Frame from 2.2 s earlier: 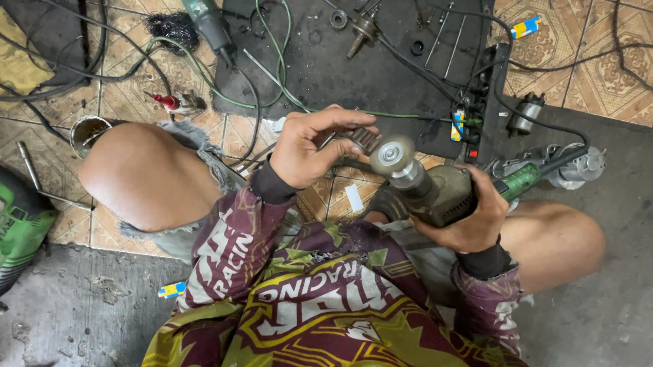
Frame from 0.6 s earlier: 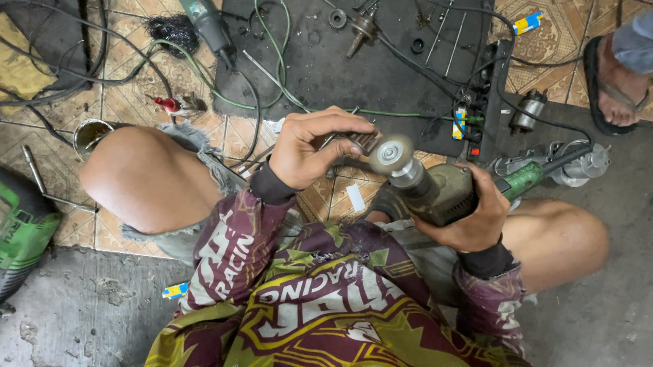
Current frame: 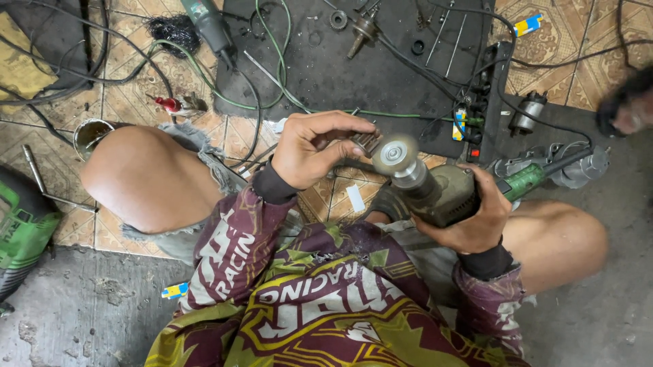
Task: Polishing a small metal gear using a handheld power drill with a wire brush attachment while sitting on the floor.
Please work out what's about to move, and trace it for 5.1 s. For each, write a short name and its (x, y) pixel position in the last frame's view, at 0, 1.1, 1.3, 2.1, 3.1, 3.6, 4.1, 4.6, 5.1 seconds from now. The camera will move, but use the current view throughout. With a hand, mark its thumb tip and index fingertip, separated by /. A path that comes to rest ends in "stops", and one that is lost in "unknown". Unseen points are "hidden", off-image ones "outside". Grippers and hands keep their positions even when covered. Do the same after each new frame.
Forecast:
small metal gear: (367, 140) (369, 133) (365, 126) (371, 136) (370, 132) (370, 137) (371, 140) (363, 142) (360, 128)
left hand: (367, 150)/(370, 130) (369, 141)/(371, 114) (366, 132)/(366, 105) (373, 144)/(375, 120) (369, 138)/(370, 114) (370, 144)/(374, 126) (369, 145)/(376, 130) (365, 146)/(370, 122) (354, 125)/(366, 101)

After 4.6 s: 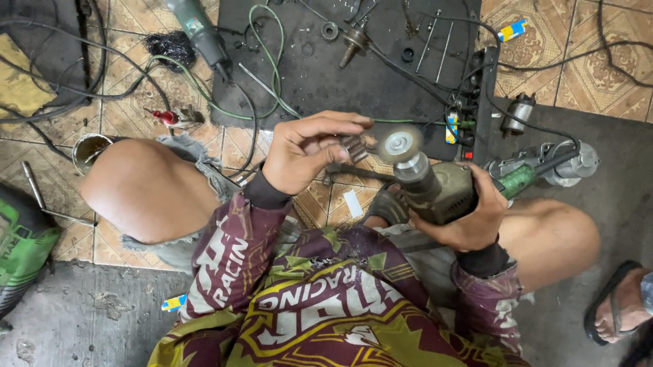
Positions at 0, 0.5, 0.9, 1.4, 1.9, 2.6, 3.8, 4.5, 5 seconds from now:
small metal gear: (354, 148) (351, 134) (357, 138) stops
left hand: (356, 151)/(360, 128) (345, 131)/(356, 108) (353, 140)/(358, 119) (361, 140)/(365, 124) (360, 141)/(363, 126) stops

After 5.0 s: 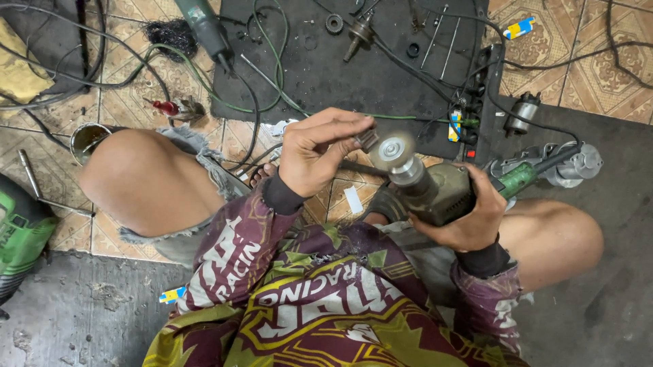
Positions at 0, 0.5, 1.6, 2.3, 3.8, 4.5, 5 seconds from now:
small metal gear: (367, 139) (370, 139) (352, 95) (354, 101) (374, 132) stops
green power drill with wire brush: (437, 191) (436, 194) (475, 178) (441, 181) (449, 191) stops
left hand: (365, 138)/(368, 124) (366, 139)/(370, 125) (337, 98)/(357, 66) (350, 102)/(357, 76) (374, 140)/(377, 109) stops
right hand: (412, 213)/(452, 163) (411, 214)/(452, 165) (454, 214)/(502, 148) (417, 211)/(456, 149) (420, 218)/(470, 153) stops

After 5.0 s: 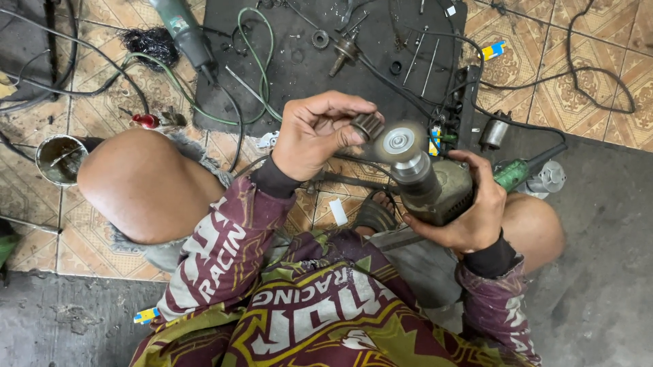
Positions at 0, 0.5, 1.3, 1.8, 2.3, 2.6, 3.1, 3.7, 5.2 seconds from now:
left hand: (369, 136)/(370, 106) (366, 137)/(368, 108) (363, 137)/(366, 107) (364, 137)/(367, 108) (360, 136)/(363, 107) (360, 138)/(362, 108) (366, 145)/(369, 117) stops

